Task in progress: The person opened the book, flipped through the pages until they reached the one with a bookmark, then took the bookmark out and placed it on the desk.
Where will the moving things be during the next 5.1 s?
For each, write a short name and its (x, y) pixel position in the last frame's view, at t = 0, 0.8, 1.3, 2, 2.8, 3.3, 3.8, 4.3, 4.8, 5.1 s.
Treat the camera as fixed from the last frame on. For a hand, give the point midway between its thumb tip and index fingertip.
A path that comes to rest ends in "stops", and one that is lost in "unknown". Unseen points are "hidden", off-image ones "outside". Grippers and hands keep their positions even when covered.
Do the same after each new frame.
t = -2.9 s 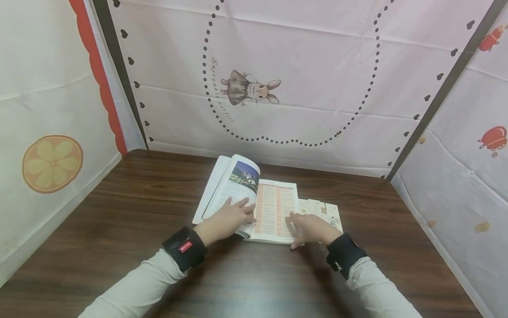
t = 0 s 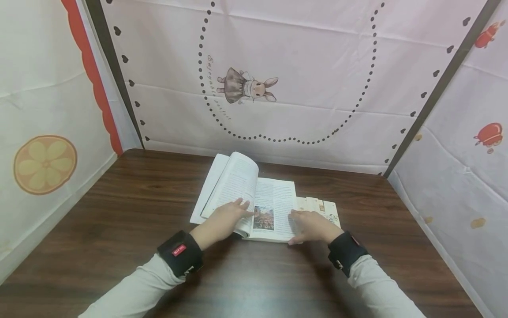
left hand: (235, 211) (235, 216) (246, 221) (236, 211) (231, 201) (234, 210) (242, 218) (245, 220) (238, 202) (223, 186)
right hand: (278, 227) (281, 225) (274, 205) (273, 208) (276, 227) (278, 225) (278, 210) (272, 199) (277, 206) (275, 227)

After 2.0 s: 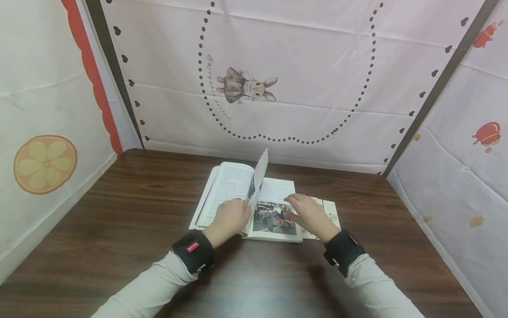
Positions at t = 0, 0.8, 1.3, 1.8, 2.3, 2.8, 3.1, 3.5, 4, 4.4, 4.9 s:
cream paper bookmark: hidden hidden hidden hidden hidden (257, 208) (257, 208) (257, 208) (257, 208) (256, 206) (306, 207)
left hand: (236, 211) (231, 200) (233, 209) (242, 217) (245, 219) (237, 201) (223, 185) (234, 199) (232, 214) stops
right hand: (273, 207) (276, 227) (278, 225) (278, 209) (272, 199) (277, 206) (275, 226) (274, 228) (261, 209) (249, 205) (299, 207)

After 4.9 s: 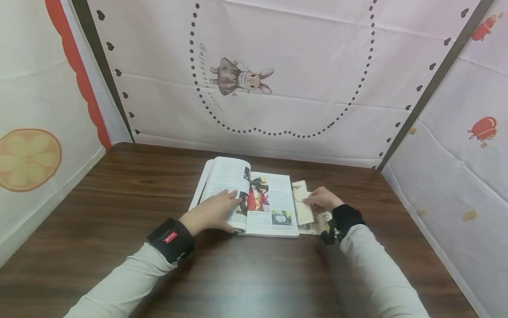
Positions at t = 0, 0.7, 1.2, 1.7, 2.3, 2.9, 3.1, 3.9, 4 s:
cream paper bookmark: (302, 203) (326, 213) (325, 207) stops
left hand: (228, 214) (228, 214) (228, 215) (234, 218) (241, 221) (240, 209) (231, 204) (232, 213) (232, 213)
right hand: (295, 203) (314, 212) (273, 213) (269, 224) (266, 206) (254, 193) (262, 195) (275, 222) (275, 222)

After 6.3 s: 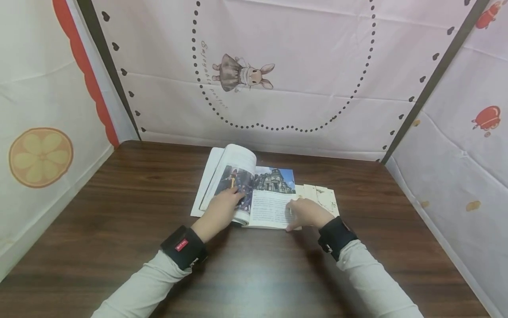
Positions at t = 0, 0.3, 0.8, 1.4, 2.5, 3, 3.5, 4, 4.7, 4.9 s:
left hand: (229, 196) (228, 206) (234, 214) (238, 213) (212, 179) (232, 206) (229, 207) (232, 213) (239, 208) (238, 206)
right hand: (276, 219) (276, 218) (280, 211) (265, 191) (275, 219) (276, 218) (276, 217) (266, 202) (263, 185) (273, 207)

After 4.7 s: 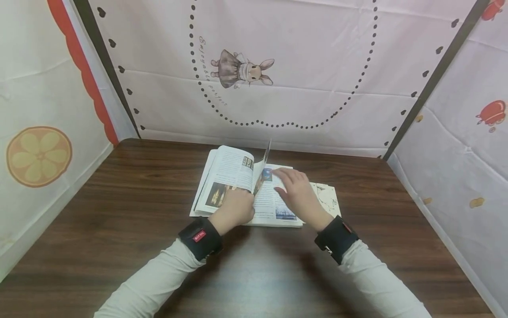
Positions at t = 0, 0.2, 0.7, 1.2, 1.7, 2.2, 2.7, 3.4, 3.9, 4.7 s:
left hand: (238, 206) (238, 204) (221, 184) unknown
right hand: (263, 183) (273, 205) (277, 214) (277, 213) (278, 215) (278, 205) (270, 192) (266, 190) (274, 211) (259, 198)

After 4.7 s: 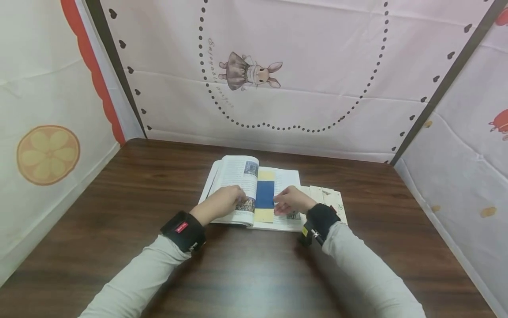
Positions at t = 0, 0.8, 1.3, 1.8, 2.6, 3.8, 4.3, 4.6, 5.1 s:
blue and yellow bookmark: (265, 195) (304, 198) (352, 212) (351, 210) stops
left hand: (235, 199) (246, 206) (245, 206) (245, 207) (246, 210) (235, 192) (225, 184) (240, 200) (240, 204)
right hand: (264, 201) (305, 207) (349, 220) unknown

